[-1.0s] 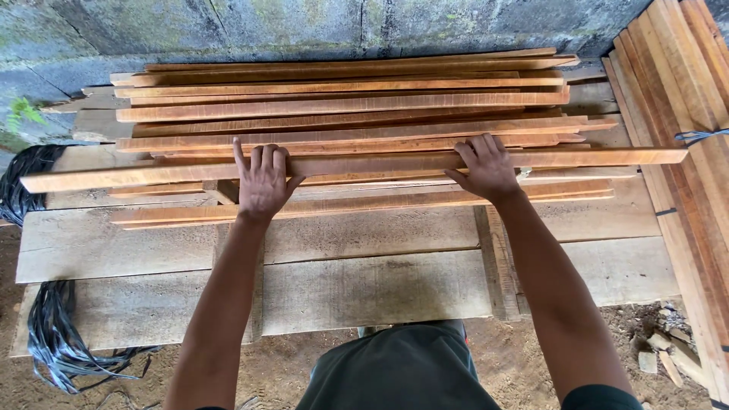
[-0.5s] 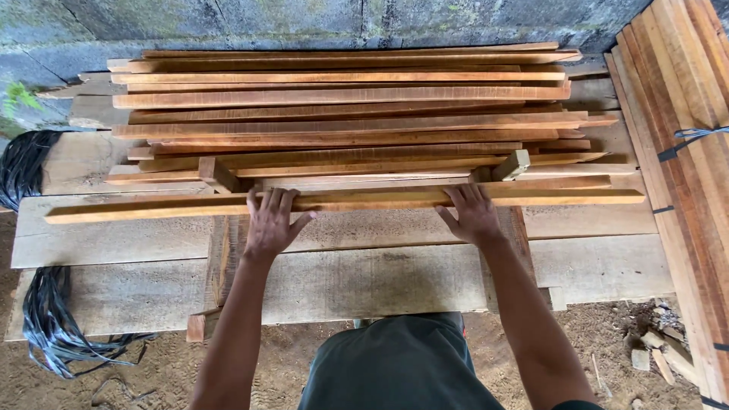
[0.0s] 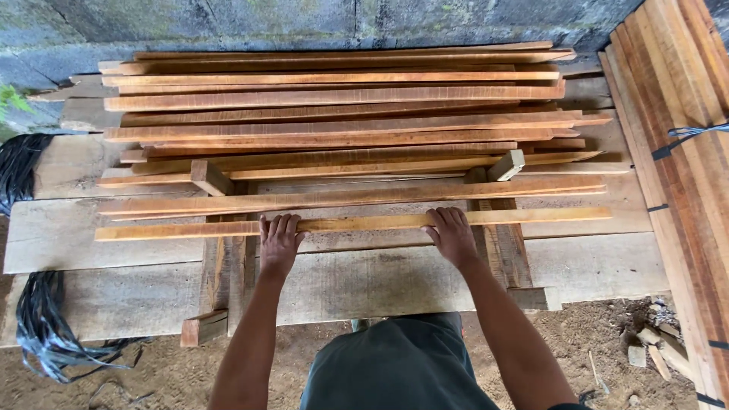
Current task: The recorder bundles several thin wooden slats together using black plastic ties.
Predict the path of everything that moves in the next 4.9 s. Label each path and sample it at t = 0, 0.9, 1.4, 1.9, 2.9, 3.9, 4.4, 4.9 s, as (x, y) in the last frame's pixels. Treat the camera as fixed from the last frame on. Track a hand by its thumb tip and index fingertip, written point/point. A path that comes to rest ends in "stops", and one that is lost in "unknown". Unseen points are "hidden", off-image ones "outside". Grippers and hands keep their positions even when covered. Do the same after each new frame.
long thin wooden slat: (355, 223) (350, 213) stops
left hand: (306, 232)/(297, 216) (280, 222)/(281, 212) (287, 228)/(283, 211) (300, 230)/(290, 205) (316, 229)/(308, 190) (322, 204)/(314, 194) (321, 198)/(315, 189) (299, 185)/(301, 181)
right hand: (424, 226)/(427, 211) (431, 216)/(431, 203) (423, 217)/(430, 205) (415, 222)/(419, 193) (401, 223)/(407, 190) (398, 209)/(410, 191) (401, 200)/(412, 186) (398, 171)/(408, 168)

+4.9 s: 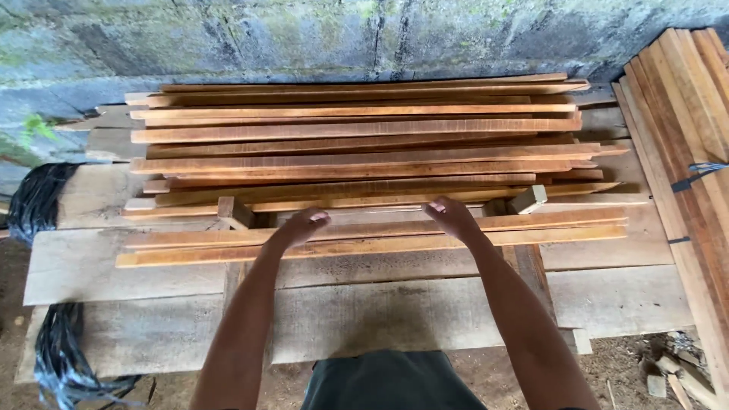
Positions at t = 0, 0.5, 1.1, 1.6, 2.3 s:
pair of reddish wooden slats: (364, 155) (364, 155) (362, 164) (358, 168) (351, 165)
left hand: (325, 223)/(326, 217) (307, 180)/(300, 161) (313, 159)/(299, 149) (310, 173)/(296, 162) (297, 162)/(290, 159)
right hand: (423, 209)/(432, 205) (428, 171)/(436, 154) (429, 151)/(438, 136) (427, 158)/(435, 139) (458, 153)/(461, 146)

